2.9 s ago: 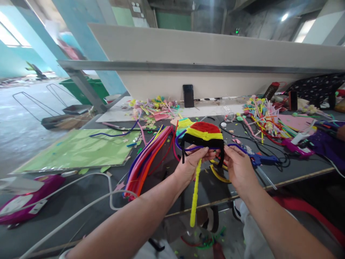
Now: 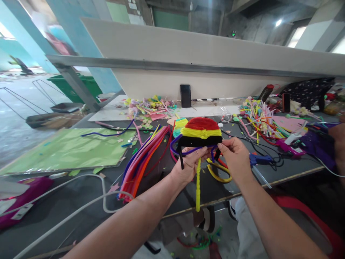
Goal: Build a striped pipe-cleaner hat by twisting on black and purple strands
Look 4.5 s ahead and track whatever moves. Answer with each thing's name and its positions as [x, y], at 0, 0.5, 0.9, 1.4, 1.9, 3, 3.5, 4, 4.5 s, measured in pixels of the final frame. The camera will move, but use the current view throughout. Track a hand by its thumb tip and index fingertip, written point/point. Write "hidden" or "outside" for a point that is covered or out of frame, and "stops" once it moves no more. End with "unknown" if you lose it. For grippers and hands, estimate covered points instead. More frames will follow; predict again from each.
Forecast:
striped pipe-cleaner hat with yellow stem: [201, 134] [200, 134] [202, 134] [201, 134] [207, 139] [203, 137] [198, 132] [204, 137] [210, 139]
left hand: [207, 149]/[211, 144] [205, 148]/[210, 146] [207, 149]/[213, 147] [205, 148]/[213, 149] [207, 152]/[215, 161] [207, 151]/[213, 153] [202, 146]/[209, 150] [206, 151]/[212, 156] [211, 156]/[216, 157]
right hand: [219, 144]/[222, 145] [220, 145]/[230, 140] [220, 148]/[229, 142] [223, 145]/[222, 141] [226, 159]/[220, 155] [222, 153]/[227, 159] [231, 141]/[226, 144] [222, 150]/[223, 151] [220, 146]/[218, 143]

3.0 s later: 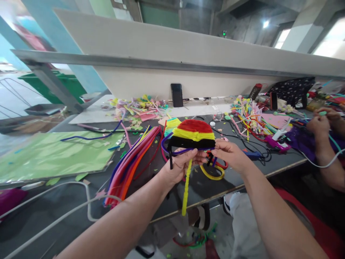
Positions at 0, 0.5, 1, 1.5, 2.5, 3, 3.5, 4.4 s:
striped pipe-cleaner hat with yellow stem: [194, 136] [188, 132] [194, 136] [200, 138] [200, 142] [208, 160] [221, 186] [218, 185]
left hand: [197, 150]/[203, 152] [192, 146]/[200, 150] [196, 151]/[203, 155] [201, 155]/[206, 156] [177, 136]/[177, 140] [196, 147]/[196, 150] [204, 156]/[206, 157] [203, 155]/[203, 156]
right hand: [213, 151]/[217, 157] [220, 139]/[216, 142] [212, 149]/[213, 150] [210, 145]/[208, 142] [208, 151]/[207, 148] [207, 163]/[203, 138] [208, 175]/[212, 173] [205, 177]/[211, 176]

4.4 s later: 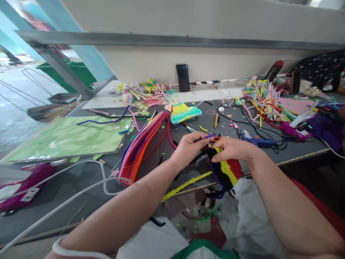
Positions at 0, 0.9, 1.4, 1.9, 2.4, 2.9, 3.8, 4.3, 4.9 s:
striped pipe-cleaner hat with yellow stem: [226, 170] [225, 167] [226, 169] [226, 169] [230, 171] [236, 169] [237, 163] [243, 173] [237, 169]
left hand: [211, 140]/[211, 141] [209, 138]/[209, 141] [209, 138]/[209, 142] [212, 142]/[213, 143] [215, 149]/[217, 148] [222, 159]/[227, 161] [217, 160]/[217, 160] [228, 169]/[234, 165] [219, 155]/[224, 157]
right hand: [213, 161]/[219, 161] [208, 151]/[205, 152] [209, 150]/[210, 154] [210, 155]/[210, 158] [212, 156]/[209, 155] [215, 152]/[214, 154] [223, 146]/[221, 147] [221, 153]/[217, 153] [218, 148]/[217, 151]

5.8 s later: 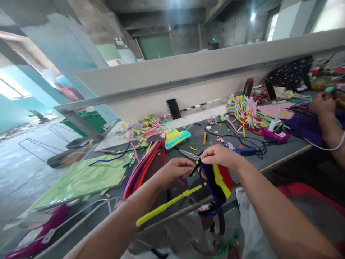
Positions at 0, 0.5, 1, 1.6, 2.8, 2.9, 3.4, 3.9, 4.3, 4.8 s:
striped pipe-cleaner hat with yellow stem: [218, 180] [220, 182] [217, 183] [184, 137] [191, 142] [191, 142] [190, 140] [189, 134] [193, 133] [194, 144]
left hand: [194, 169]/[195, 168] [195, 174]/[197, 175] [192, 170]/[194, 170] [166, 144]/[168, 147] [184, 152]/[187, 144] [185, 153]/[188, 144] [184, 152]/[185, 144] [173, 147]/[181, 144] [179, 150]/[183, 150] [183, 150]/[186, 154]
right hand: [202, 162]/[201, 163] [202, 170]/[202, 172] [199, 171]/[200, 172] [212, 127]/[195, 132] [204, 139]/[205, 143] [204, 139]/[206, 143] [202, 143]/[202, 145] [197, 150]/[196, 147] [200, 147]/[201, 146] [207, 142]/[212, 122]

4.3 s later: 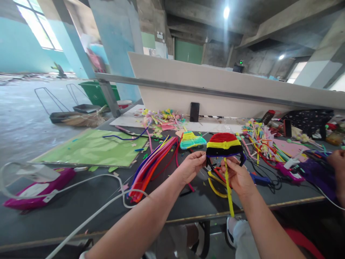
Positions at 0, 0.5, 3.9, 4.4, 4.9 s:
striped pipe-cleaner hat with yellow stem: [224, 145] [221, 156] [245, 169] [242, 165] [243, 169]
left hand: [207, 157]/[209, 158] [209, 157]/[209, 163] [222, 174]/[218, 174] [227, 186]/[221, 171] [218, 168]/[217, 170]
right hand: [227, 161]/[226, 160] [234, 159]/[243, 142] unknown

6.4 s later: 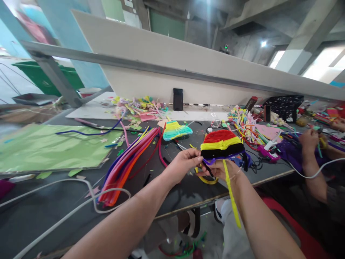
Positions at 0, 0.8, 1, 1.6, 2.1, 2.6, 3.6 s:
striped pipe-cleaner hat with yellow stem: [222, 145] [212, 166] [209, 167] [207, 171] [207, 172] [206, 174] [201, 175]
left hand: [204, 158]/[202, 161] [198, 161]/[197, 161] [200, 162]/[198, 163] [197, 166]/[198, 158] [198, 155]/[195, 157] [197, 153]/[195, 155] [196, 154]/[195, 153]

